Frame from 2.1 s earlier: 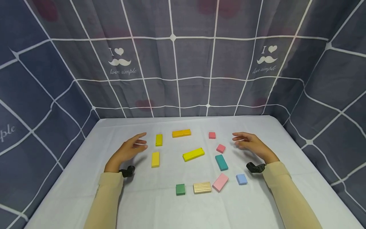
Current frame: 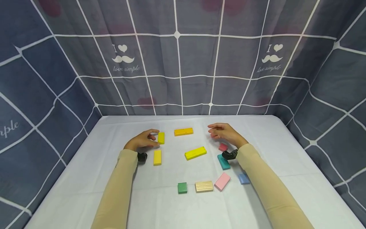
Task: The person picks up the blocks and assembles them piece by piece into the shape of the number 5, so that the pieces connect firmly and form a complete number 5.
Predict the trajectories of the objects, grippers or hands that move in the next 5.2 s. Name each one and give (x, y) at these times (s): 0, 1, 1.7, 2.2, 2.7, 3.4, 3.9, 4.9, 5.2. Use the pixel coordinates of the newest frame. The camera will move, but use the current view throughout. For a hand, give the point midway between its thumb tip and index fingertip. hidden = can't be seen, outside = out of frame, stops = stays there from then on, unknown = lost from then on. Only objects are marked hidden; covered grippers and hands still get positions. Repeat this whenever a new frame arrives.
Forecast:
short yellow block: (161, 138) (161, 138) (161, 138) (161, 138) (162, 138) (163, 138) (166, 137) (178, 137) (179, 137)
long orange block: (184, 132) (184, 132) (184, 132) (184, 132) (186, 132) (191, 133) stops
left hand: (157, 139) (157, 140) (157, 140) (157, 140) (157, 140) (158, 139) (162, 138) (174, 139) (175, 139)
right hand: (209, 130) (197, 132) (192, 130) (190, 132) (193, 132) (198, 133) stops

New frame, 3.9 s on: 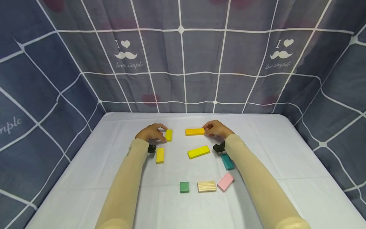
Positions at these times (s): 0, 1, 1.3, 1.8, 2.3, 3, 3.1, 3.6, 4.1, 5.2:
short yellow block: (169, 135) (181, 136) stops
left hand: (165, 137) (177, 137) (178, 138) (178, 138) (178, 135) (171, 133) (169, 133) (161, 138) (158, 153) (155, 158)
right hand: (203, 132) (203, 132) (203, 133) (203, 133) (203, 131) (205, 127) (207, 126) (218, 124) (227, 129) (223, 134)

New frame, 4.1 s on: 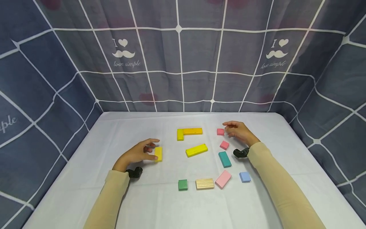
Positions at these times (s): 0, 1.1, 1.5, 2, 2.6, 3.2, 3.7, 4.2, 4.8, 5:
small pink square block: (220, 132) (218, 131) (214, 131) (210, 131) (207, 132) stops
right hand: (224, 128) (221, 132) (217, 133) (212, 132) (208, 132) (207, 131) (207, 130) (206, 129) (201, 135) (202, 140)

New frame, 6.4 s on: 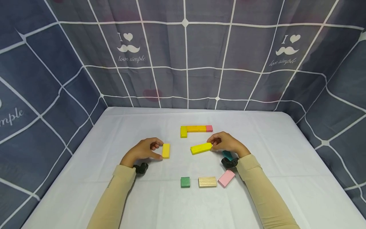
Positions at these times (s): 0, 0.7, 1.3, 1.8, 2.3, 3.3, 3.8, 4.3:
light yellow rectangular block: (166, 151) (170, 150) (174, 148) (178, 147) (181, 145) (184, 143) stops
left hand: (160, 154) (165, 152) (169, 150) (173, 149) (176, 147) (178, 145) stops

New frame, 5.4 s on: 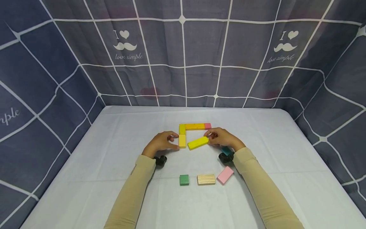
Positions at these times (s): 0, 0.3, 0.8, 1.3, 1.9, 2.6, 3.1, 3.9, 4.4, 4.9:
left hand: (177, 144) (177, 144) (177, 144) (177, 144) (177, 143) (177, 143) (177, 142) (177, 146) (181, 168) (182, 180)
right hand: (206, 141) (205, 140) (205, 140) (204, 141) (205, 142) (205, 142) (206, 141) (216, 136) (225, 136) (232, 139)

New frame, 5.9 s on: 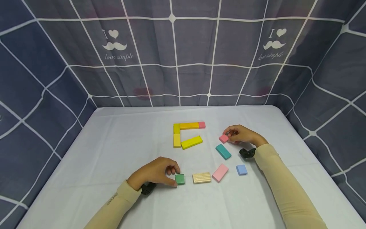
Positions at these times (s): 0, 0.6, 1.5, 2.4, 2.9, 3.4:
small pink square block: (224, 138) (220, 139) (215, 139) (209, 138) stops
right hand: (225, 139) (223, 140) (219, 139) (212, 139) stops

